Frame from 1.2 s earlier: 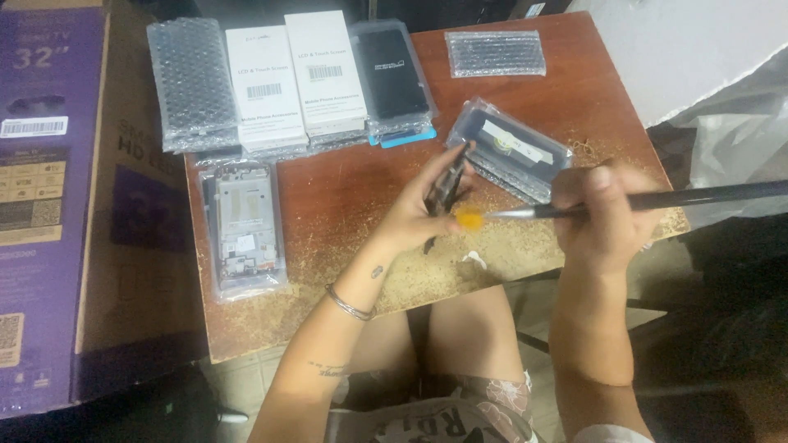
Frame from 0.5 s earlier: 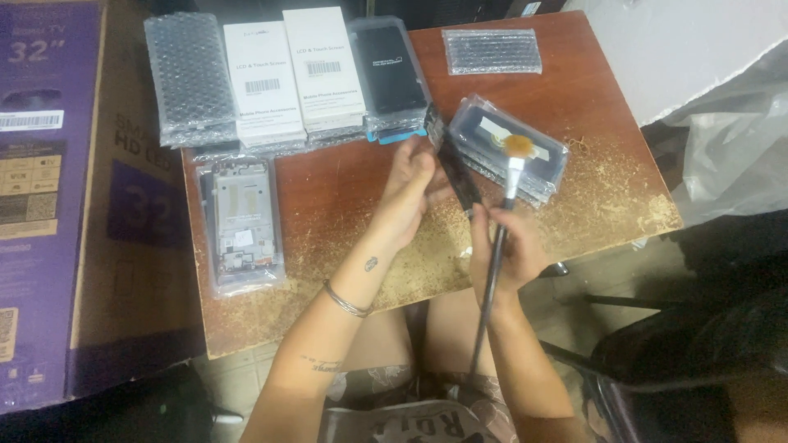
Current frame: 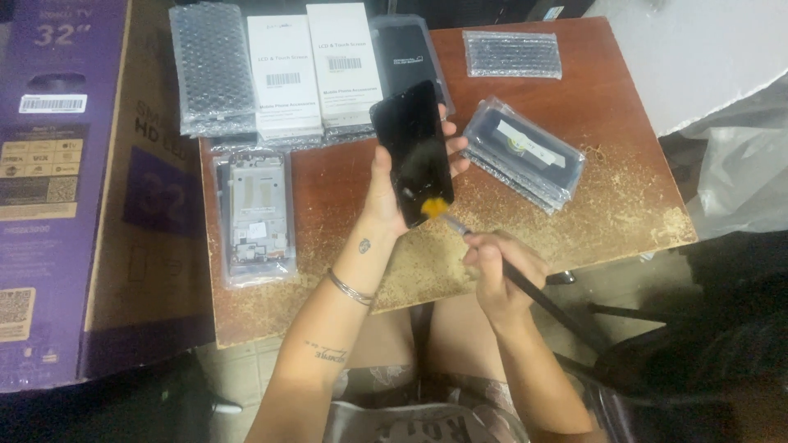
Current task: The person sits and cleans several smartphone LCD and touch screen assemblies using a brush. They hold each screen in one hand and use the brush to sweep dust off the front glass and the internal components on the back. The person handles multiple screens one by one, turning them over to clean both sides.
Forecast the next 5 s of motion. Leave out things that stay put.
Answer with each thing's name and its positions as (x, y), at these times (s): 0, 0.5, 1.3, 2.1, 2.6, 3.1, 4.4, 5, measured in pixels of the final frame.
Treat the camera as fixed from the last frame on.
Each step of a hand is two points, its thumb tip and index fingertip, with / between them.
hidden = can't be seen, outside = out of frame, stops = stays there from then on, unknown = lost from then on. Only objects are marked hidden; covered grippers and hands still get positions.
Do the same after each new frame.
cracked black phone screen: (414, 153) (322, 47) outside (419, 13) (467, 36) (479, 48) (452, 50) (453, 58)
black brush with yellow bristles: (517, 277) (566, 220) (544, 128) (606, 107) (671, 103) (660, 114) (608, 109) (624, 99)
left hand: (378, 149)/(443, 111) (264, 98)/outside (238, 62)/outside (353, 27)/outside (450, 51)/outside (450, 50)/(513, 25) (439, 26)/(500, 32) (436, 32)/(501, 23)
right hand: (483, 241)/(468, 239) (527, 151)/(483, 174) (524, 66)/(491, 122) (573, 48)/(531, 113) (675, 39)/(613, 85) (668, 61)/(605, 93) (574, 66)/(549, 90) (613, 37)/(584, 62)

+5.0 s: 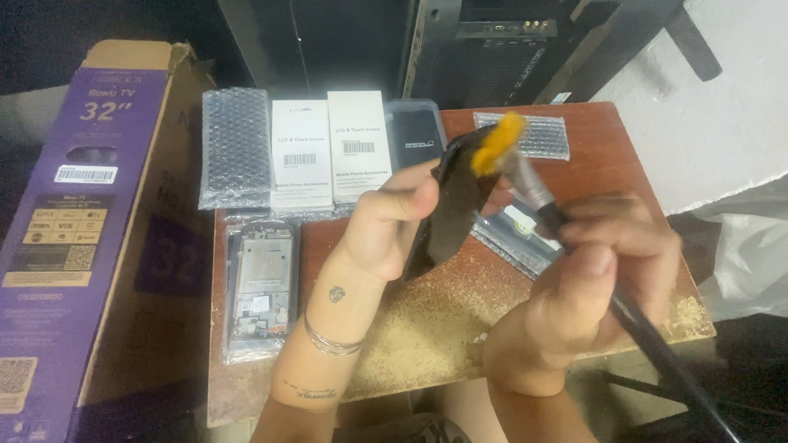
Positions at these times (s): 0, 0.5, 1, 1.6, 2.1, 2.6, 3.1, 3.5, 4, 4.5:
cracked black phone screen: (453, 203) (450, 201) (450, 184) (353, 155) (323, 157) (359, 167) (468, 217) (456, 204) (372, 159) (448, 200)
black brush with yellow bristles: (616, 298) (626, 306) (570, 320) (565, 317) (564, 312) (561, 310) (633, 306) (607, 303) (510, 342) (590, 320)
left hand: (436, 190)/(501, 168) (416, 189)/(461, 192) (399, 169)/(490, 148) (271, 185)/(395, 93) (247, 197)/(356, 92) (298, 221)/(404, 104) (453, 222)/(517, 195) (434, 203)/(494, 180) (302, 137)/(415, 110) (418, 185)/(500, 165)
right hand: (601, 251)/(578, 237) (613, 258)/(592, 245) (527, 283)/(506, 275) (520, 272)/(497, 272) (533, 266)/(508, 267) (529, 268)/(507, 261) (659, 282)/(614, 267) (610, 268)/(583, 262) (445, 285)/(433, 289) (574, 279)/(554, 274)

